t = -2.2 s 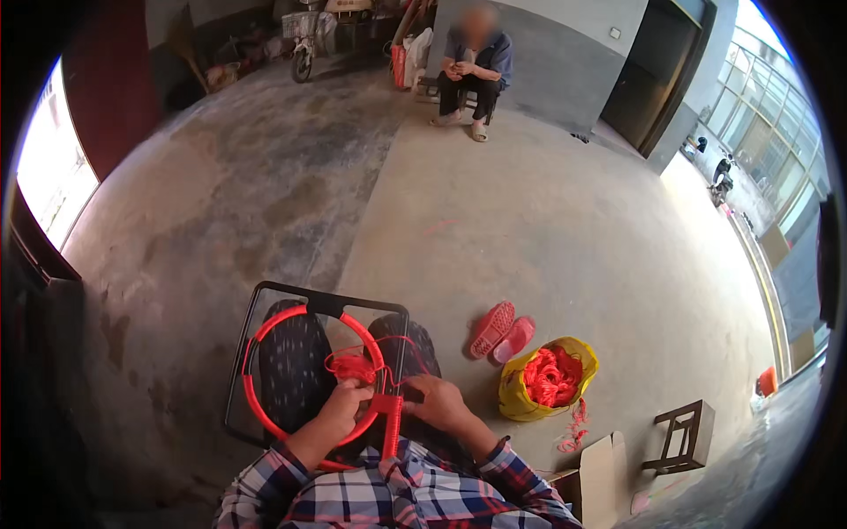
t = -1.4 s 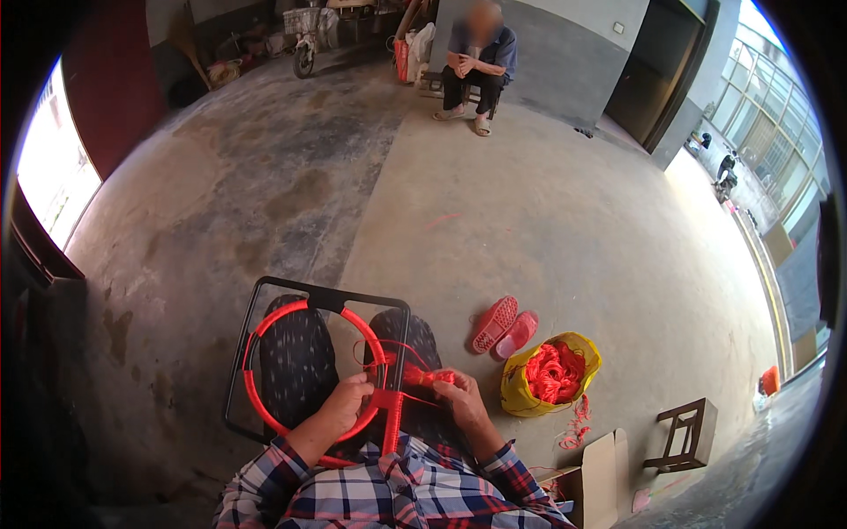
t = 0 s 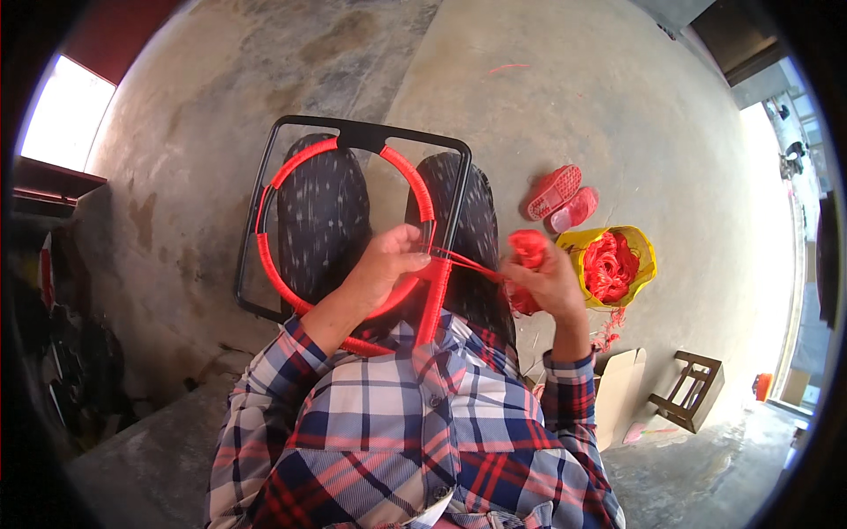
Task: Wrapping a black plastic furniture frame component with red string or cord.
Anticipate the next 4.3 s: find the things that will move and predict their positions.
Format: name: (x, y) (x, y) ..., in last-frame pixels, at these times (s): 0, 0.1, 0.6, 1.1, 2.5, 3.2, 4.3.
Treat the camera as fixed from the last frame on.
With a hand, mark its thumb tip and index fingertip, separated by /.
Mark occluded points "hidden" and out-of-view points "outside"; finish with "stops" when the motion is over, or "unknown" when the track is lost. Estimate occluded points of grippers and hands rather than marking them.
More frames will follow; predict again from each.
bundle of red string: (527, 264) (553, 264) (528, 261) (552, 263) (466, 294) stops
left hand: (426, 255)/(430, 240) (426, 255)/(430, 240) (427, 254)/(431, 240) (428, 252)/(434, 247) (416, 219)/(434, 228) stops
right hand: (507, 264)/(510, 246) (538, 255)/(544, 237) (522, 254)/(521, 238) (549, 250)/(552, 243) (438, 268)/(443, 233) stops

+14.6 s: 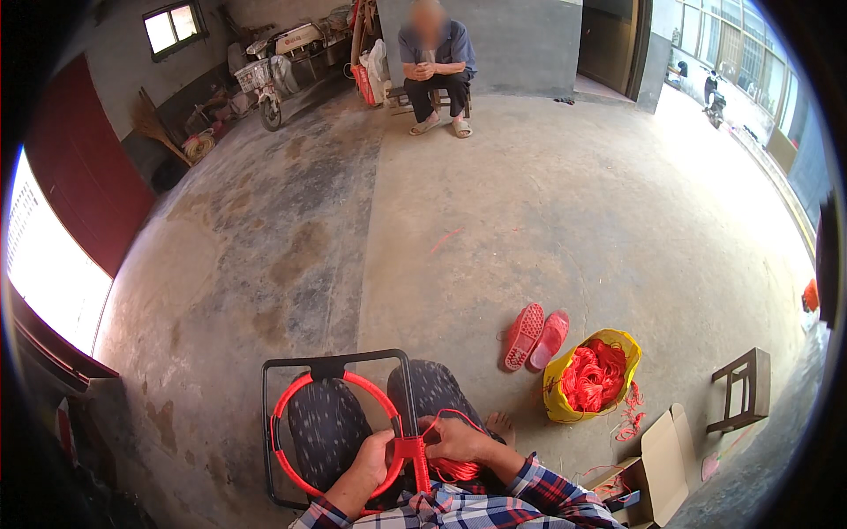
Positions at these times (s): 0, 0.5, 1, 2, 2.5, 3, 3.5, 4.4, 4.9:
bundle of red string: (454, 468) (454, 468) (454, 469) (453, 468) (455, 469) (444, 449) (431, 424) (550, 401) (488, 440)
right hand: (424, 452)/(416, 424) (424, 453)/(417, 424) (424, 453)/(417, 423) (424, 452)/(416, 425) (427, 452)/(421, 421) (409, 444)/(391, 415) (446, 421)/(444, 420) (543, 378)/(539, 379) (465, 448)/(476, 452)

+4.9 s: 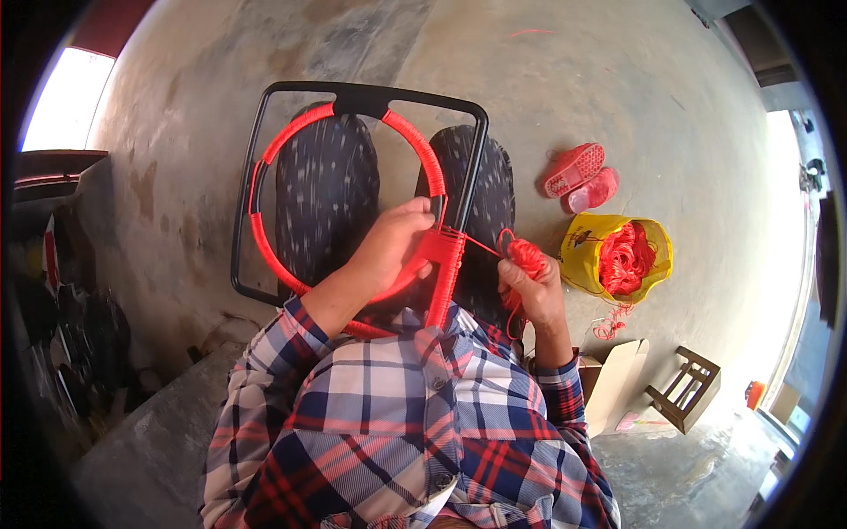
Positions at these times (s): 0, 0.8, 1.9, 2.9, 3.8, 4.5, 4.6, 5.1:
bundle of red string: (524, 268) (543, 275) (483, 227) (504, 238) (489, 288) (462, 207) (491, 205) (641, 273)
left hand: (429, 221)/(443, 222) (428, 235)/(427, 237) (426, 227)/(440, 216) (438, 238)/(443, 230) (414, 205)/(439, 207) (422, 231)/(411, 198) (417, 225)/(412, 198) (415, 197)/(443, 187)
right hand: (496, 266)/(503, 276) (525, 268)/(526, 265) (507, 253)/(513, 230) (490, 240)/(496, 221) (502, 304)/(495, 276) (442, 229)/(446, 194) (515, 212)/(513, 193) (664, 254)/(659, 258)

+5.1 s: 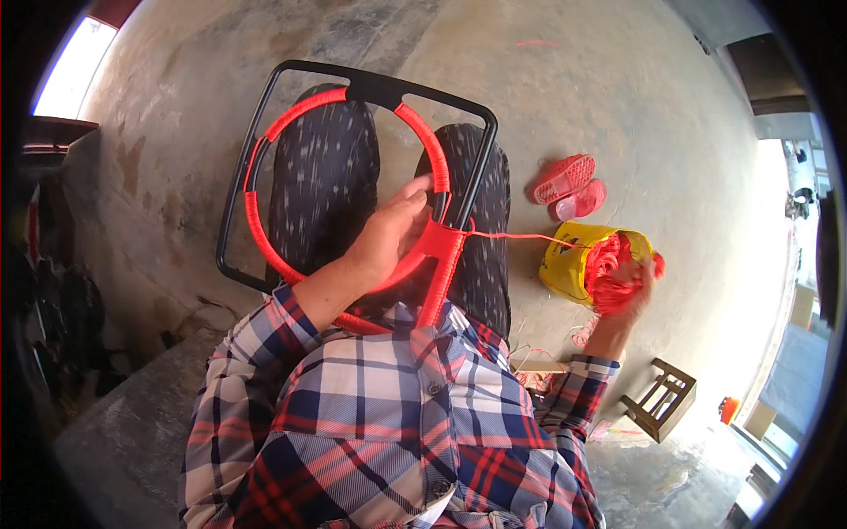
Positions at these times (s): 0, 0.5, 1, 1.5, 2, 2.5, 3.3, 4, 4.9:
bundle of red string: (627, 280) (522, 258) (520, 270) (453, 196) (480, 222) (572, 278) (672, 321) (450, 210) (571, 273)
left hand: (418, 189)/(444, 183) (421, 217)/(439, 217) (423, 221)/(431, 225) (410, 215)/(419, 190) (425, 222)/(439, 217) (428, 219)/(441, 212) (414, 193)/(434, 198) (395, 189)/(403, 186) (424, 193)/(454, 194)
right hand: (650, 264)/(645, 268) (507, 244)/(507, 252) (504, 260)/(509, 263) (453, 211)/(458, 182) (498, 249)/(505, 228) (562, 245)/(564, 234) (699, 313)/(690, 317) (486, 213)/(505, 168) (568, 275)/(562, 256)

